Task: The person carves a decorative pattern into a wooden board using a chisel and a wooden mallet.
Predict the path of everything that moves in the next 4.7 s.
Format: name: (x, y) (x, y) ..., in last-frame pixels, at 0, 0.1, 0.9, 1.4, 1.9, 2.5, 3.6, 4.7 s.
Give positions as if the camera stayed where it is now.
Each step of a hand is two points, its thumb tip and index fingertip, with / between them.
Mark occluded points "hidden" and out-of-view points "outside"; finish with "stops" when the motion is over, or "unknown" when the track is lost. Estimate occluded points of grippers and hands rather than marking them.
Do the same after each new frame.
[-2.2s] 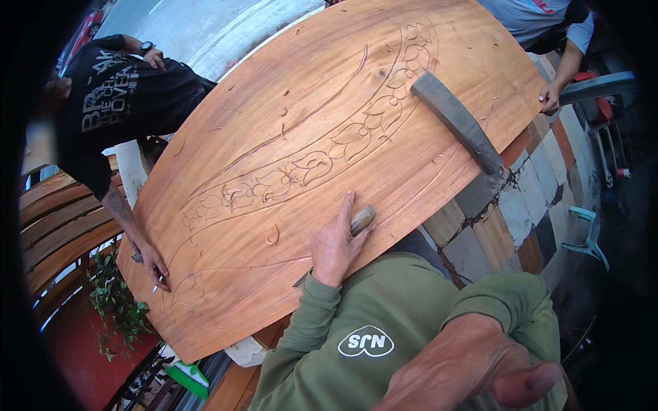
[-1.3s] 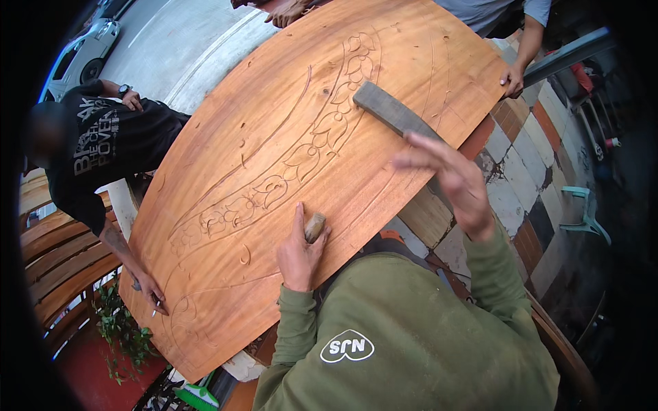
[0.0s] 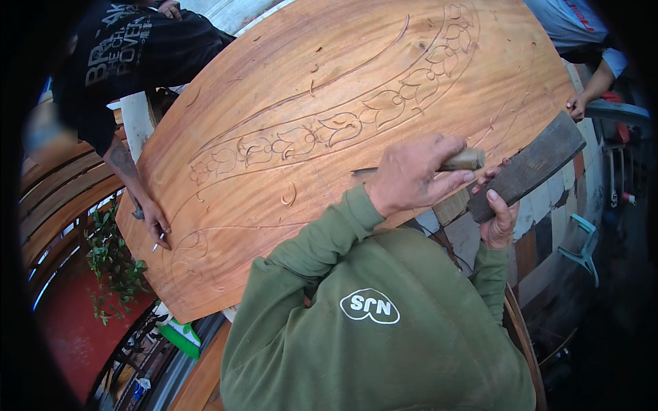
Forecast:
wood-handled chisel: (424, 165) (419, 129) (428, 74) (434, 82) (436, 85) (432, 82) (405, 63) (366, 57)
dark wooden block mallet: (531, 166) (532, 168) (528, 176) (539, 196) (531, 119) (540, 97) (499, 54) hidden
left hand: (469, 174)/(460, 144) (463, 126)/(449, 107) (471, 44)/(476, 61) (479, 59)/(484, 74) (483, 67)/(487, 79) (478, 63)/(474, 77) (438, 20)/(435, 38) (372, 4)/(380, 19)
right hand: (493, 192)/(501, 160) (496, 193)/(503, 162) (497, 204)/(498, 193) (506, 213)/(520, 189) (507, 140)/(528, 123) (509, 108)/(527, 91) (490, 48)/(499, 20) (449, 12)/outside

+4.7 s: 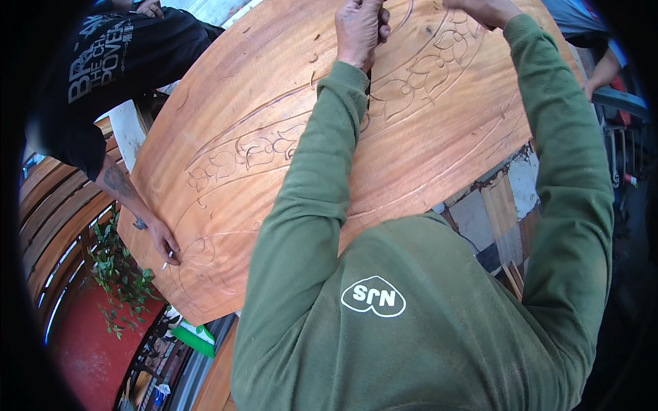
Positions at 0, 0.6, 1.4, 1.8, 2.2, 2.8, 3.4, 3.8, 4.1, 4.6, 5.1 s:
wood-handled chisel: (372, 43) (346, 50) (423, 109) (450, 77) (441, 64) (440, 72) (448, 90) (452, 108) (451, 116) (446, 133) (445, 143)
dark wooden block mallet: hidden hidden (535, 87) (560, 164) (567, 139) (522, 57) (520, 89) (528, 112) (525, 130) (556, 179) (530, 200)
left hand: outside/(385, 2) outside (458, 98)/(442, 63) (504, 70)/(483, 45) (492, 47)/(467, 30) (491, 53)/(467, 33) (503, 86)/(483, 70) (508, 125)/(495, 100) (505, 139)/(498, 113) (493, 168)/(491, 140) (483, 185)/(484, 159)
right hand: outside outside (508, 128)/(532, 100) (530, 185)/(554, 170) (538, 161)/(561, 144) (520, 90)/(530, 65) (514, 123)/(541, 92) (510, 148)/(541, 125) (503, 161)/(539, 145) (511, 185)/(552, 182) (493, 196)/(532, 201)

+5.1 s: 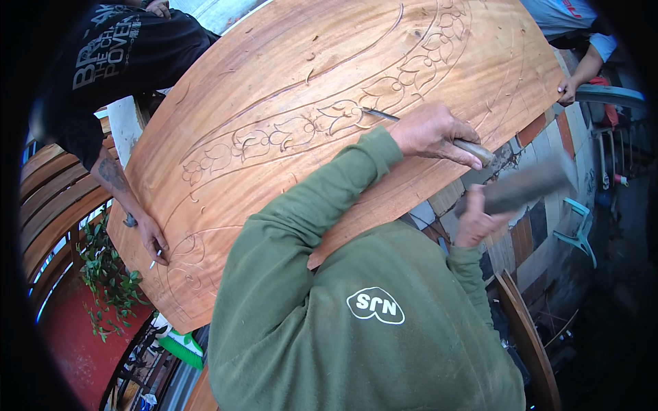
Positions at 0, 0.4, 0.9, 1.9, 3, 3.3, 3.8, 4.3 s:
wood-handled chisel: (432, 134) (422, 143) (408, 155) (386, 43) (414, 66) (430, 105) (426, 151) (417, 147)
dark wooden block mallet: (519, 187) (495, 175) (476, 191) (498, 189) (510, 197) (512, 203) (512, 212) (511, 213)
left hand: (471, 170)/(470, 146) (457, 187)/(459, 166) (436, 215)/(443, 192) outside/(424, 11) (451, 34)/(458, 57) (479, 123)/(473, 94) (467, 201)/(458, 169) (458, 201)/(450, 168)
right hand: (482, 186)/(522, 188) (458, 197)/(494, 192) (444, 206)/(480, 199) (460, 207)/(491, 195) (473, 210)/(503, 200) (476, 214)/(505, 205) (481, 220)/(508, 213) (478, 222)/(508, 211)

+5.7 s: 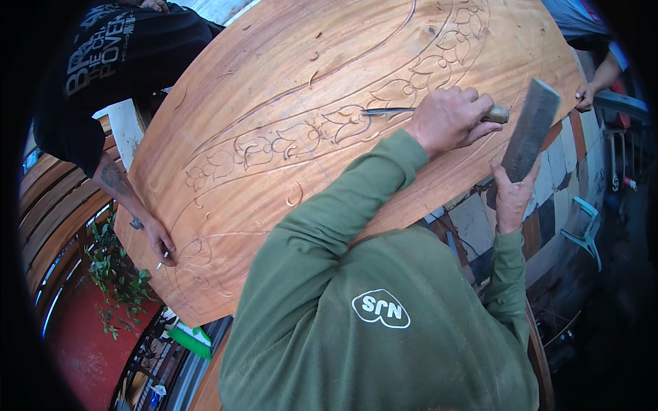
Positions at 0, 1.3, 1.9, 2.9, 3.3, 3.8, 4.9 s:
wood-handled chisel: (438, 112) (411, 63) (379, 47) (326, 46) (323, 51) (321, 54) (337, 48)
dark wooden block mallet: (528, 136) (522, 66) (489, 19) (496, 105) (509, 102) (494, 42) hidden
left hand: (497, 133)/(482, 114) (458, 18)/(458, 37) outside/(401, 4) outside (280, 4)/(299, 9) (278, 7)/(294, 13) outside/(319, 7)
right hand: (496, 163)/(531, 143) (500, 59)/(520, 25) (462, 19)/outside (478, 139)/(503, 102) (488, 135)/(512, 101) (462, 52)/outside outside

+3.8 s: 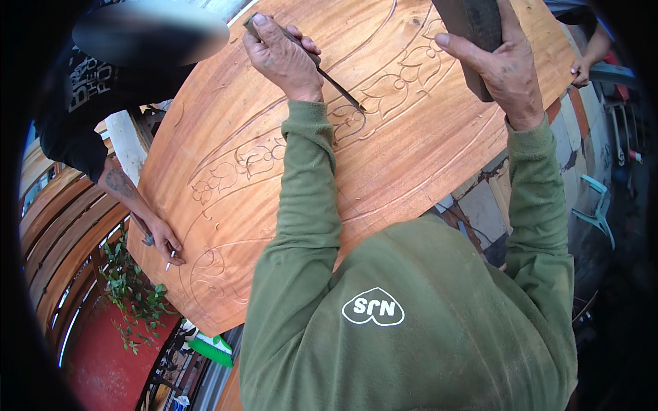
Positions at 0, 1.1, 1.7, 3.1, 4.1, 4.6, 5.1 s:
wood-handled chisel: (306, 61) (321, 52) (342, 49) (428, 86) (430, 128) (421, 160) (390, 177)
dark wooden block mallet: (473, 26) hidden (445, 2) (521, 69) (528, 150) (495, 190) (438, 235)
left hand: (256, 21)/(274, 23) (307, 5)/(298, 15) outside/(344, 1) (481, 70)/(464, 55) (482, 150)/(476, 132) (459, 199)/(458, 182) (414, 224)/(420, 207)
right hand: (442, 40)/outside outside outside (506, 109)/(528, 77) (491, 170)/(530, 158) (471, 197)/(504, 199) (448, 214)/(482, 223)

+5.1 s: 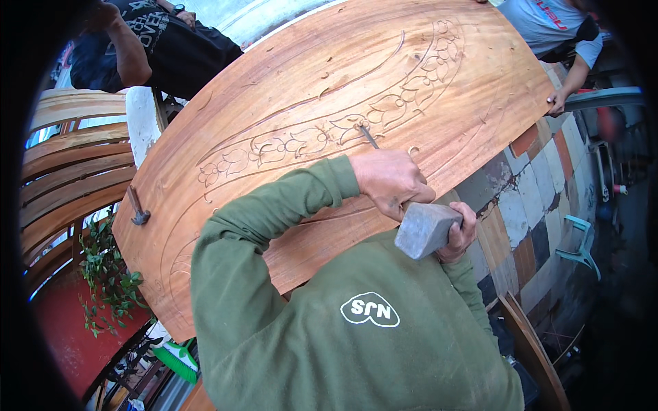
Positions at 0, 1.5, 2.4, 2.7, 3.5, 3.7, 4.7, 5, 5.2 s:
wood-handled chisel: (389, 173) (434, 163) (418, 122) (417, 120) (414, 116) (412, 114) (402, 97) (398, 96) (395, 95)
dark wooden block mallet: (429, 230) (489, 151) (507, 165) (507, 162) (494, 115) (508, 112) (503, 94) (488, 89) (459, 83)
left hand: (408, 217)/(413, 199) (469, 179)/(465, 148) (469, 136)/(449, 116) (467, 133)/(446, 113) (459, 123)/(444, 102) (459, 119)/(444, 99) (442, 69)/(441, 92) (439, 64)/(435, 86) (434, 61)/(432, 82)
right hand: (437, 216)/(469, 211) (475, 178)/(482, 156) (486, 188)/(504, 168) (486, 186)/(503, 166) (478, 146)/(501, 122) (477, 133)/(502, 111) (478, 109)/(494, 89) (472, 105)/(488, 80) (462, 105)/(474, 75)

